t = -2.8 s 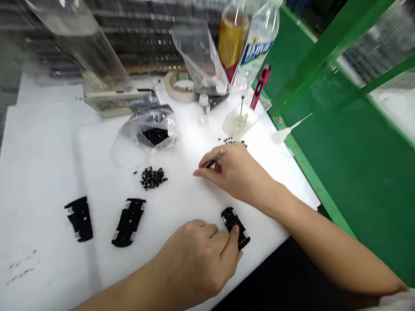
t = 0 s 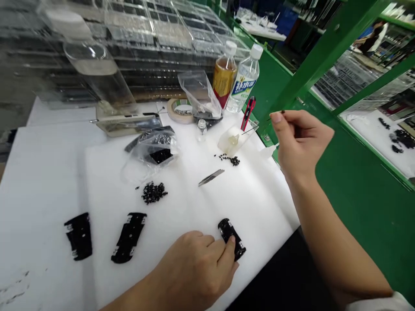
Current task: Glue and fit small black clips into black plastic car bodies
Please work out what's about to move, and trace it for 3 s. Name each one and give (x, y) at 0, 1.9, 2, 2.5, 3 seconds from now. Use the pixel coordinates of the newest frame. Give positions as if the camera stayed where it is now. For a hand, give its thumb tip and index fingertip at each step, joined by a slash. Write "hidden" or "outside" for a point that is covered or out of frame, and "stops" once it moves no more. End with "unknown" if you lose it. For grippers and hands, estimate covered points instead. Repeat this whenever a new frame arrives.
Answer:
thin needle applicator: (261, 124) (235, 132) stops
black plastic car body: (231, 238) outside outside hidden hidden
black plastic car body: (128, 238) (227, 224) (229, 222) (232, 227) (234, 229)
white glue bottle with long nozzle: (267, 152) (267, 152) (272, 151) (269, 190) (263, 193)
left hand: (233, 259)/(236, 241) (227, 238)/(237, 240) (227, 238)/(234, 241) (230, 244)/(230, 222) (231, 244)/(231, 223)
right hand: (275, 115)/(275, 119) (287, 171)/(292, 161) (267, 157)/(272, 149) (271, 191)/(262, 178) (266, 191)/(255, 188)

